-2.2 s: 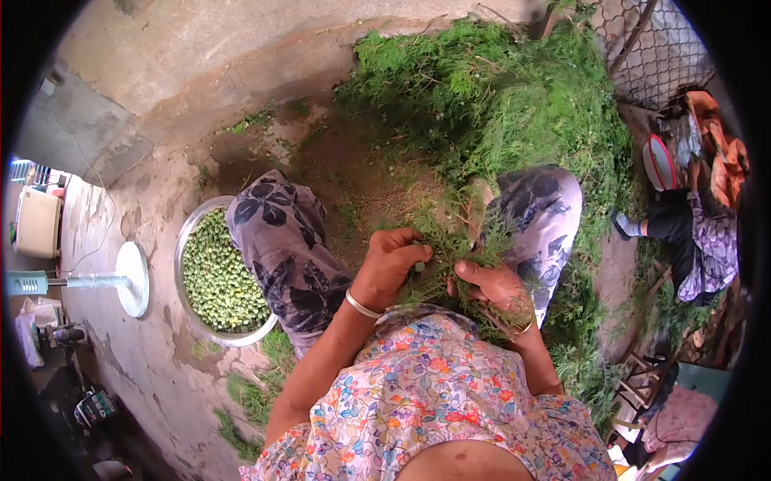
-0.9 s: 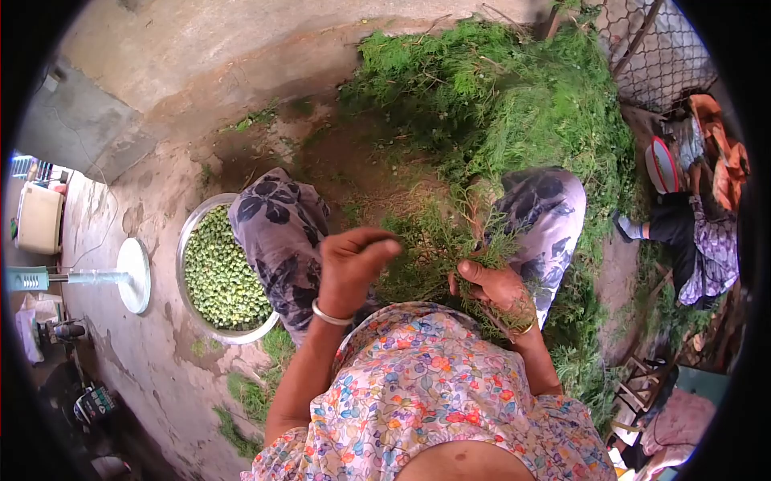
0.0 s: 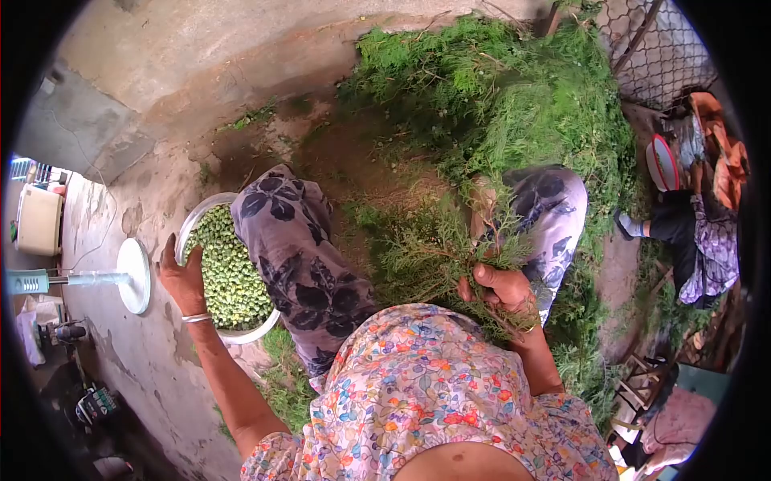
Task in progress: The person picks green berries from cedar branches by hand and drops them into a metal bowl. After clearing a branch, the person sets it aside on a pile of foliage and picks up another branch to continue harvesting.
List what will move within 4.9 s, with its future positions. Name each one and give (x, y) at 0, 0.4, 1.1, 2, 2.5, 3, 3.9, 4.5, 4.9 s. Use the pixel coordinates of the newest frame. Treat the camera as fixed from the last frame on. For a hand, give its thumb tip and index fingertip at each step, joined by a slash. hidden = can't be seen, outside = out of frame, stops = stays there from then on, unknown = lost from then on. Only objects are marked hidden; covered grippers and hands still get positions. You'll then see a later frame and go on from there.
large cedar branch: (443, 250) (443, 250) (468, 241) (469, 232) (463, 190) (449, 165) (457, 142) (556, 113) (628, 167)
left hand: (189, 245)/(177, 235) (332, 224)/(334, 212) (448, 245)/(421, 239) (172, 209)/(189, 202) (412, 282)/(392, 263) (408, 221)/(419, 200) (402, 220)/(395, 180) (331, 182)/(335, 180) (310, 145)/(313, 148)
right hand: (473, 266)/(463, 286) (466, 264)/(460, 279) (465, 267)/(454, 266) (499, 241)/(481, 250) (598, 222)/(546, 246) (540, 268)/(514, 212) (513, 229)/(513, 255) (570, 236)/(558, 246) (613, 255)/(602, 263)

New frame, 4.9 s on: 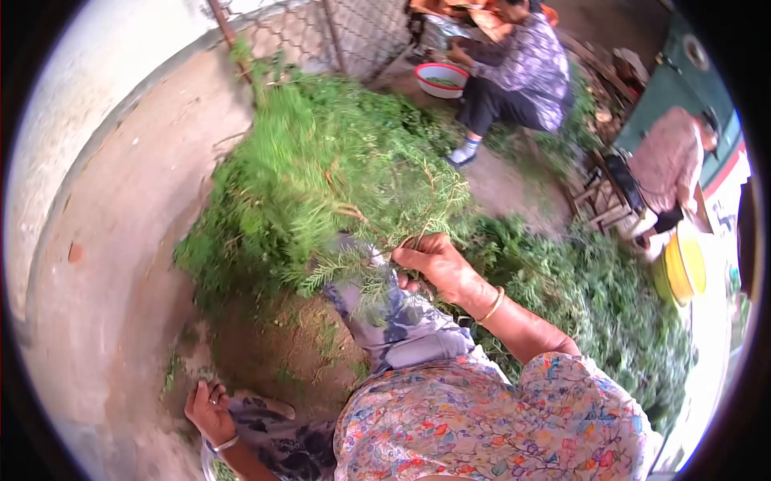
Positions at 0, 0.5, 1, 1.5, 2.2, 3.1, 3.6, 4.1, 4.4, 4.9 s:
large cedar branch: (337, 192) (611, 242) hidden hidden hidden hidden hidden hidden hidden hidden
small forked cedar branch: hidden hidden hidden (264, 204) (264, 204) (262, 265) (244, 303) (226, 296) (226, 288) (228, 298)
left hand: (199, 382)/(203, 381) (208, 372)/(217, 372) (211, 388)/(214, 387) (222, 340)/(217, 336) (288, 203)/(268, 188) (235, 261)/(234, 263) (222, 322)/(224, 325) (188, 301)/(192, 292) (177, 292)/(170, 290) (196, 290)/(187, 289)
right hand: (397, 252)/(398, 265) (642, 265)/(634, 270) (456, 224)/(454, 230) (244, 255)/(248, 261) (267, 268)/(272, 260) (259, 285)/(268, 273) (249, 268)/(254, 258) (212, 272)/(213, 262) (199, 261)/(215, 265) (197, 280)/(218, 282)

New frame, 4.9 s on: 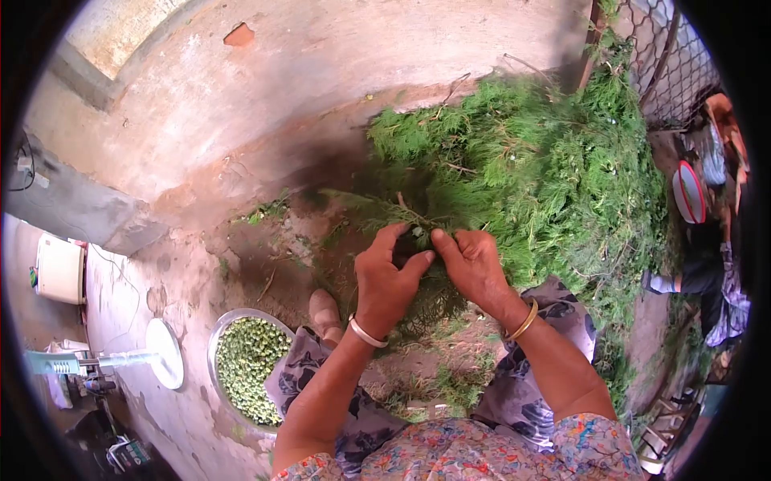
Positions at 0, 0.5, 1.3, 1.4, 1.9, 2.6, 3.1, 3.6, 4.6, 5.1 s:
small forked cedar branch: (419, 240) (421, 249) (424, 250) (426, 250) (434, 254) (429, 237) (438, 247) (435, 247) (448, 210) (452, 188)
handful of green cedar berries: hidden hidden hidden hidden hidden hidden hidden (387, 273) (319, 264) hidden
left hand: (427, 251)/(411, 232) (414, 257)/(410, 247) (422, 257)/(415, 256) (419, 258)/(417, 262) (428, 273)/(428, 282) (405, 243)/(405, 235) (409, 259)/(417, 259) (386, 233)/(403, 245) (305, 233)/(313, 240) (433, 278)/(438, 273)
right hand: (435, 234)/(458, 258) (431, 249)/(460, 267) (433, 248)/(461, 268) (435, 246)/(464, 268) (442, 247)/(437, 265) (453, 230)/(453, 254) (459, 231)/(453, 247) (447, 246)/(469, 266) (532, 198)/(519, 199) (521, 197)/(504, 205)

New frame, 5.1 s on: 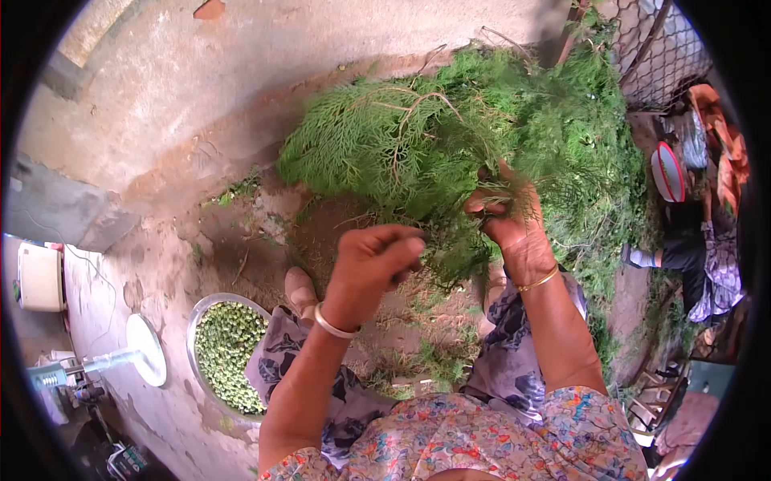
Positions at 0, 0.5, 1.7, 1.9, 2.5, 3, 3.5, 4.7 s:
small forked cedar branch: (428, 156) (448, 159) (475, 170) (465, 166) (477, 175) (473, 165) (464, 175) (578, 252)
handful of green cedar berries: hidden hidden hidden (459, 267) hidden hidden hidden (378, 246)
left hand: (415, 242)/(419, 237) (441, 258)/(440, 254) (471, 271)/(465, 261) (484, 272)/(468, 254) (477, 266)/(474, 270) (472, 273)/(468, 261) (473, 263)/(465, 269) (339, 211)/(389, 223)
right hand: (503, 160)/(485, 169) (510, 166)/(497, 164) (530, 157)/(528, 155) (513, 160)/(514, 162) (515, 164)/(517, 166) (519, 159)/(521, 167) (506, 162)/(505, 162) (628, 273)/(631, 232)

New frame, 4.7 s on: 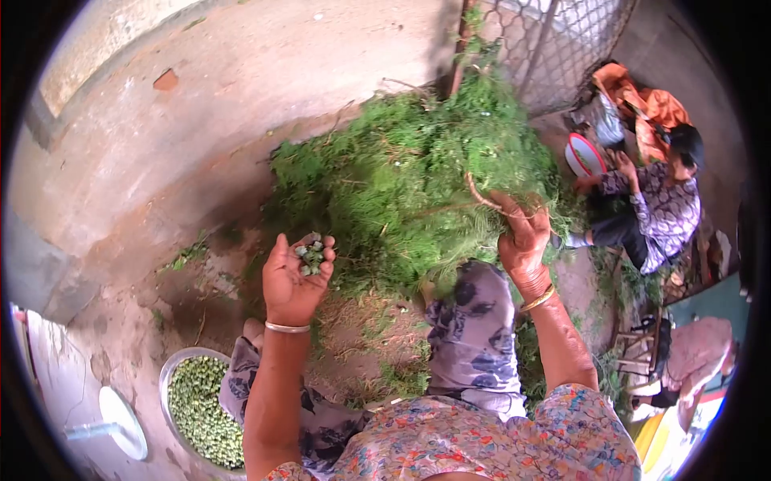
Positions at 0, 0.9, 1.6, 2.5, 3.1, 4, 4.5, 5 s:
long-stemmed cedar branch: hidden hidden hidden hidden (398, 216) (398, 216) (393, 226) (386, 162)
handful of green cedar berries: (310, 256) (333, 283) (284, 277) hidden hidden hidden hidden hidden
left hand: (278, 234)/(315, 237) (292, 252)/(341, 263) (276, 255)/(285, 254) (179, 359)/(169, 348) (378, 291)/(372, 279) (358, 287)/(356, 276) (353, 281)/(352, 276) (339, 231)/(336, 237)
right hand: (517, 226)/(500, 192) (445, 297)/(446, 269) (441, 256)/(444, 256) (495, 235)/(500, 222) (427, 219)/(434, 209) (436, 230)/(441, 218) (433, 231)/(437, 218) (371, 250)/(383, 242)

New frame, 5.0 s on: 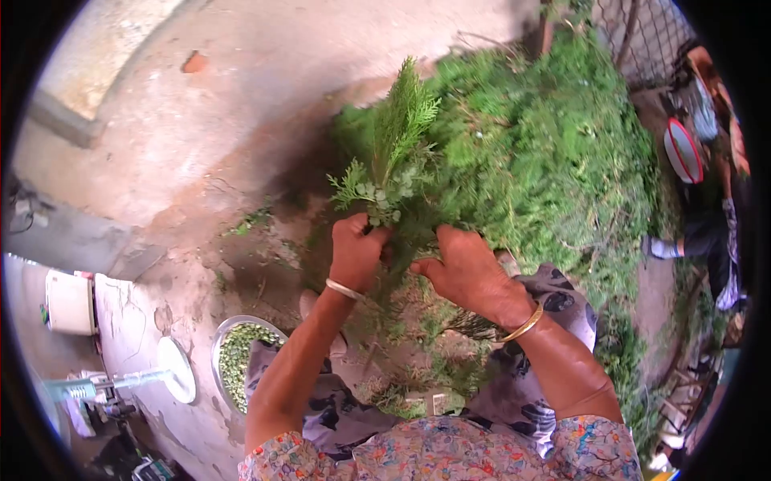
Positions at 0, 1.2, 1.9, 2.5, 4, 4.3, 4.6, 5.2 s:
long-stemmed cedar branch: (392, 210) (277, 260) (282, 253) (273, 255) (291, 252) (283, 255) (312, 247) (304, 247)
left hand: (388, 231)/(384, 238) (342, 243)/(335, 229) (320, 236)/(303, 223) (352, 244)/(346, 240) (334, 232)/(318, 216) (334, 226)/(329, 222) (330, 228)/(330, 225) (348, 242)/(345, 231)
right hand: (422, 264)/(441, 253) (372, 256)/(367, 245) (372, 253)/(372, 227) (377, 266)/(364, 233) (384, 250)/(379, 240) (381, 256)/(375, 244) (391, 243)/(386, 230) (394, 249)/(390, 227)

